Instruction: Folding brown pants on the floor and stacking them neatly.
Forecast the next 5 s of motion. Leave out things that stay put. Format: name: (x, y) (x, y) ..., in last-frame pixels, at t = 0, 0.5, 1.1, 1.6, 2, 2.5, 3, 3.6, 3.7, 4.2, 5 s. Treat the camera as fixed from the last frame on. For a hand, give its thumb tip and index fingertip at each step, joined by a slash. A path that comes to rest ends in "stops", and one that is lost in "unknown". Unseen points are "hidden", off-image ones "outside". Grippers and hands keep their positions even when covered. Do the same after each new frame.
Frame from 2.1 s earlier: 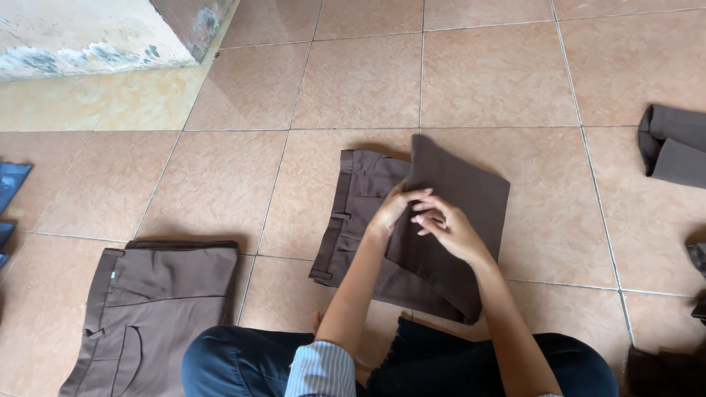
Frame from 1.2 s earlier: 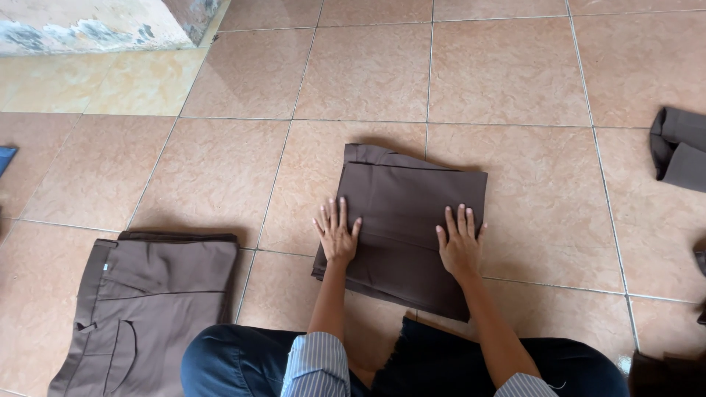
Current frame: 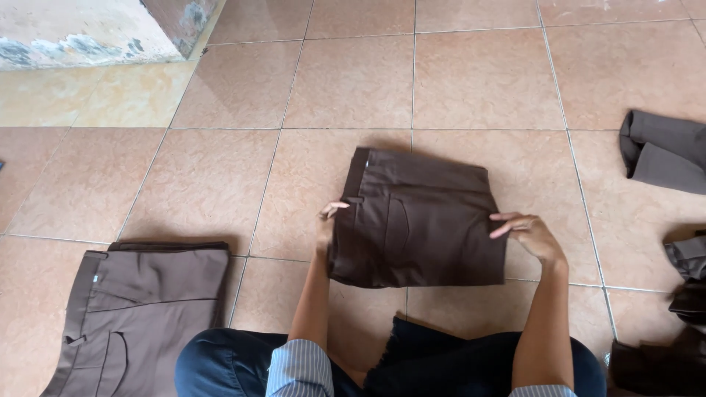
brown pants: (417, 221) (419, 233) (419, 233) (419, 233) (425, 248) (433, 269) (367, 255) (100, 316) (85, 332) (133, 360) (133, 360)
left hand: (339, 220)/(337, 209) (403, 228)/(404, 205) (396, 234)/(375, 210) (360, 234)/(341, 219) (365, 230)/(345, 230) (380, 239)/(367, 228) (297, 232)/(288, 217) (35, 296)/(17, 282) (16, 314)/outside (162, 370)/(126, 359) (197, 339)/(181, 327)
right hand: (510, 238)/(495, 234) (421, 234)/(417, 213) (435, 231)/(442, 210) (479, 230)/(498, 216) (487, 243)/(496, 244) (490, 268)/(498, 265) (428, 249)/(441, 240) (161, 308)/(176, 290) (139, 330)/(161, 311) (180, 376)/(180, 362) (212, 346)/(211, 338)

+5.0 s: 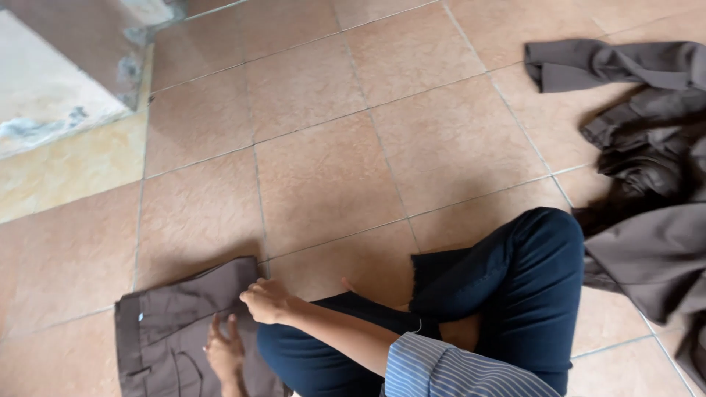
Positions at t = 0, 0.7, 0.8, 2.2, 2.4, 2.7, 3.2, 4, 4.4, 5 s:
brown pants: hidden outside outside outside outside outside (677, 169) (487, 114) (431, 159) (427, 185)
left hand: (237, 316)/(216, 316) (376, 222)/(368, 214) (400, 211)/(392, 204) (484, 201)/(482, 180) (484, 201)/(481, 180) (513, 190)/(492, 159) (455, 126)/(443, 129) (432, 188)/(388, 149) (387, 225)/(387, 204) (366, 170)/(357, 166)
right hand: (256, 305)/(252, 301) (409, 195)/(401, 193) (435, 177)/(431, 177) (635, 147)/(644, 150) (601, 130)/(605, 131) (548, 127)/(547, 126) (530, 184)/(550, 137) (465, 140)/(457, 123) (429, 202)/(418, 181) (407, 195)/(400, 181)

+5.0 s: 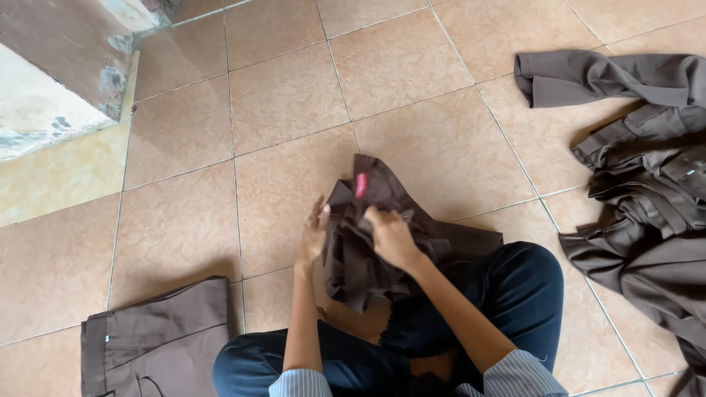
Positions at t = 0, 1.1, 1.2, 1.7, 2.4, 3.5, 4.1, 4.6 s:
brown pants: (381, 240) (370, 246) (371, 243) (374, 240) (354, 236) (347, 222) (374, 80) (385, 206)
left hand: (329, 208)/(324, 199) (327, 236)/(318, 230) (315, 218)/(302, 215) (336, 186)/(295, 181) (294, 161)/(274, 154) (206, 161)/(188, 166) (108, 129)/(84, 114) (244, 264)/(212, 281)
right hand: (377, 232)/(370, 217) (424, 204)/(426, 204) (440, 182)/(439, 177) (410, 179)/(446, 143) (377, 251)/(369, 238) (392, 237)/(392, 238) (471, 73)/(476, 74) (408, 250)/(413, 252)

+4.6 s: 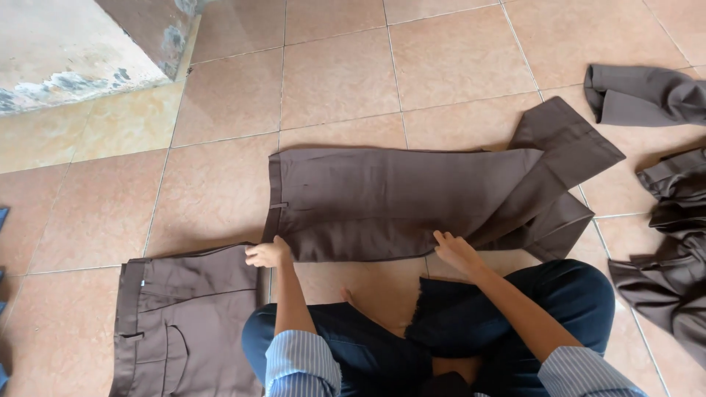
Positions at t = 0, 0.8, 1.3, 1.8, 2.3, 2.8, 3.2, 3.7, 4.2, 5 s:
brown pants: (425, 201) (427, 201) (425, 202) (431, 198) (445, 195) (447, 200) (459, 197) (455, 203) (436, 204) (449, 197)
left hand: (278, 238)/(246, 249) (369, 234)/(347, 223) (369, 233)/(347, 223) (369, 233)/(346, 223) (369, 232)/(346, 222) (348, 235)/(332, 228) (328, 231)/(305, 223) (287, 232)/(267, 252) (259, 243)/(246, 252) (384, 208)/(365, 191)
right hand: (442, 248)/(447, 250) (575, 186)/(562, 218) (549, 168)/(556, 174) (596, 166)/(601, 171) (615, 164)/(636, 142) (636, 186)/(645, 187) (638, 154)/(653, 130) (656, 190)/(655, 199) (646, 201)/(653, 195) (598, 170)/(617, 162)

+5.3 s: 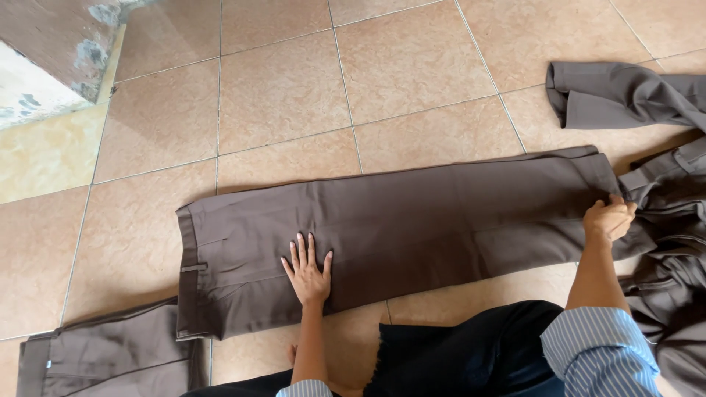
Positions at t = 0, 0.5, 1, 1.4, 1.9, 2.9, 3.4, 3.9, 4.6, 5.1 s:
left hand: (332, 255)/(309, 236) (332, 256)/(310, 237) (334, 256)/(310, 237) (333, 254)/(310, 235) (334, 257)/(311, 238) (306, 268)/(282, 251) (250, 281)/(232, 265) (266, 310)/(256, 275) (252, 287)/(233, 259) (242, 293)/(215, 284)
right hand: (606, 204)/(612, 199) (623, 194)/(621, 193) (559, 190)/(586, 178) (395, 241)/(385, 218) (486, 195)/(498, 176) (394, 263)/(400, 237) (413, 260)/(424, 234) (309, 308)/(304, 283) (394, 262)/(397, 241) (378, 281)/(384, 256)

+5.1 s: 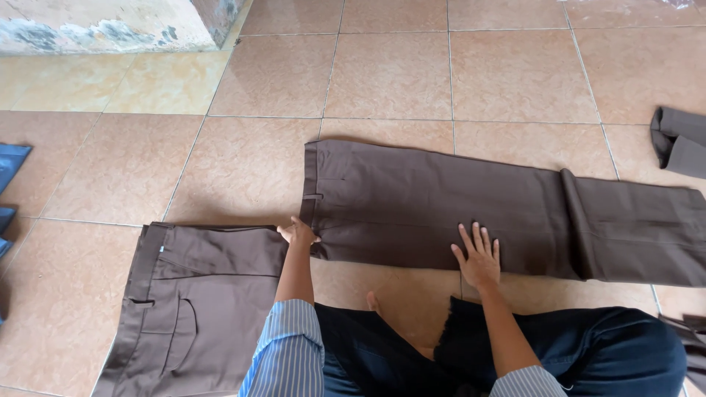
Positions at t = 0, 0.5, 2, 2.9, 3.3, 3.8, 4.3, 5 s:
brown pants: (491, 215) (492, 219) (479, 221) (472, 208) stops
left hand: (317, 238)/(296, 225) (332, 215)/(311, 209) (297, 199)/(293, 204) (364, 231)/(342, 218) (359, 233)/(342, 218) (358, 237)/(343, 221) (359, 237)/(344, 220) (441, 211)/(425, 190)
right hand: (453, 247)/(461, 228) (404, 233)/(409, 213) (369, 246)/(364, 221) (446, 253)/(456, 239) (425, 221)/(427, 203) (520, 208)/(539, 198) (435, 189)/(440, 171) (501, 209)/(499, 192)

